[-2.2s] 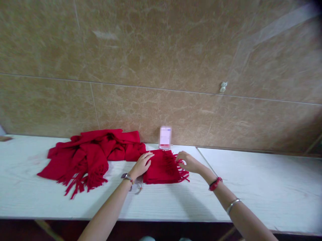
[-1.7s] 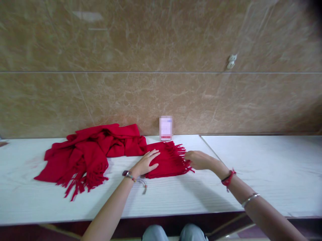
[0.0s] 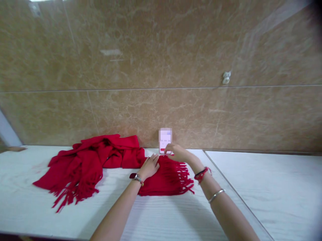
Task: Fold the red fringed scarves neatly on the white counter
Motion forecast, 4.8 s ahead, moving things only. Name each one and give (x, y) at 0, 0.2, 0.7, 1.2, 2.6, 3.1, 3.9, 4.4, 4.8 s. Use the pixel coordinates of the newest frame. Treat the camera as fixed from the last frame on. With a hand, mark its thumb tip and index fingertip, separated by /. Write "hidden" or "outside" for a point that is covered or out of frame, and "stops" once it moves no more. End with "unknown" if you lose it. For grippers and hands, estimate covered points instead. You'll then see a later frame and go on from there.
left hand: (158, 163)/(160, 156) (157, 163)/(158, 156) (157, 163)/(159, 157) (157, 163)/(159, 158) (161, 167)/(160, 159) (160, 169)/(160, 161) (160, 169)/(160, 161) (174, 179)/(174, 165) (174, 191)/(185, 176)
right hand: (171, 155)/(167, 155) (166, 164)/(162, 166) (174, 153)/(169, 153) (187, 153)/(185, 157) (172, 160)/(168, 162) (175, 162)/(172, 165) (179, 181)/(179, 185) (187, 170)/(181, 166) (186, 174)/(178, 168)

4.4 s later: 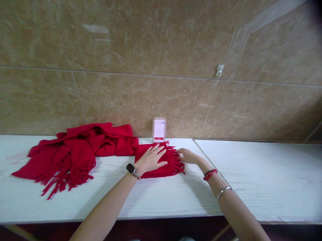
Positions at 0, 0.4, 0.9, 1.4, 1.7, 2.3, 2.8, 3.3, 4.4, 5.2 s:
red fringed scarf: (157, 162) (156, 158) (157, 159) (161, 158) (161, 157) (160, 158) (161, 158) (160, 157) (171, 162) (169, 163)
left hand: (167, 163)/(168, 151) (167, 174)/(177, 161) (157, 161)/(173, 156) (175, 174)/(180, 155) (173, 169)/(180, 154) (176, 169)/(176, 171) (164, 158)/(174, 156) (162, 155)/(171, 153) (153, 158)/(166, 149) (152, 171)/(156, 157)
right hand: (179, 156)/(173, 153) (177, 159)/(170, 155) (178, 159)/(172, 154) (183, 159)/(177, 153) (183, 159)/(177, 154) (183, 159)/(177, 154) (184, 158)/(179, 153) (174, 167)/(167, 160) (202, 175)/(193, 166) (192, 167)/(187, 158)

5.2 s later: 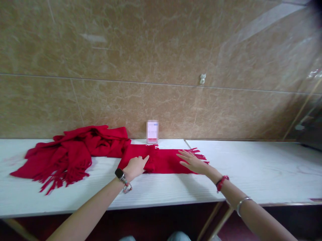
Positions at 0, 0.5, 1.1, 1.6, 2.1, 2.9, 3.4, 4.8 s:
red fringed scarf: (160, 161) (157, 162) (156, 170) (152, 165) (145, 159) (149, 169) (148, 168) (147, 175)
heap of red fringed scarves: (70, 152) (70, 152) (70, 152) (70, 152) (70, 152) (70, 152) (70, 152) (62, 150)
left hand: (144, 168)/(148, 156) (133, 163)/(142, 156) (111, 186)/(125, 172) (115, 163)/(118, 163) (73, 155)/(88, 142) (103, 176)/(106, 164) (115, 162)/(114, 154) unknown
right hand: (180, 164)/(176, 156) (174, 167)/(169, 160) (185, 172)/(178, 163) (183, 169)/(177, 162) (185, 168)/(178, 162) (178, 164)/(173, 156) (153, 171)/(150, 163) (81, 144)/(97, 136)

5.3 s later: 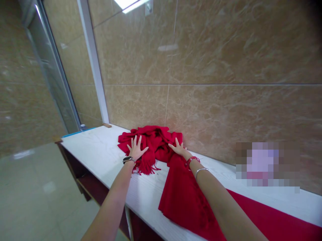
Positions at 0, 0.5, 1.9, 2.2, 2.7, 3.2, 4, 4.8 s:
red fringed scarf: (216, 209) (216, 209) (216, 209) (227, 202) (231, 202) (224, 200) stops
left hand: (147, 148)/(141, 136) (165, 156)/(163, 142) (284, 221)/(266, 198) (299, 237)/(274, 209) (291, 228)/(265, 199) (269, 210)/(249, 190) (269, 208)/(246, 187) (269, 210)/(248, 189)
right hand: (168, 144)/(176, 138) (215, 166)/(216, 155) outside outside/(317, 232) outside outside/(292, 219) outside outside

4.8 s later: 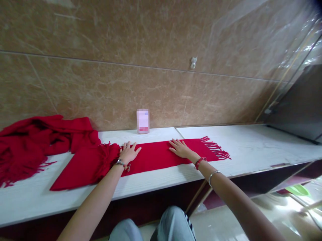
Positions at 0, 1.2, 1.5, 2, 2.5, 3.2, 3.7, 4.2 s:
red fringed scarf: (143, 157) (143, 157) (143, 158) (142, 158) (142, 158) (143, 158) (141, 159) (135, 160)
left hand: (141, 148)/(136, 143) (143, 152)/(143, 146) (141, 149)/(141, 142) (140, 151)/(138, 146) (140, 151)/(139, 146) (140, 151)/(138, 146) (113, 157)/(113, 144) (54, 148)/(64, 128)
right hand: (169, 150)/(168, 142) (172, 149)/(170, 143) (157, 149)/(155, 141) (180, 147)/(178, 142) (157, 155)/(154, 148) (166, 146)/(163, 141) stops

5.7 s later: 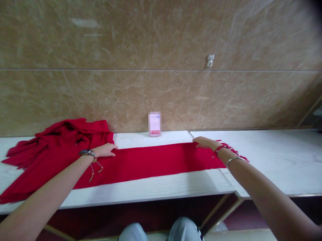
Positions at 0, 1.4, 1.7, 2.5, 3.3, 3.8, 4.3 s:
red fringed scarf: (136, 164) (130, 171) (130, 172) (134, 168) stops
left hand: (115, 154)/(117, 152) (93, 179)/(100, 179) (135, 166)/(139, 161) (153, 167)/(156, 158) (151, 172)/(157, 169) (147, 171)/(158, 166) (142, 169)/(157, 164)
right hand: (198, 145)/(195, 145) (233, 164)/(230, 167) (199, 160)/(197, 159) (226, 156)/(219, 152) (209, 166)/(197, 162) (222, 166)/(211, 162) (228, 162)/(216, 159)

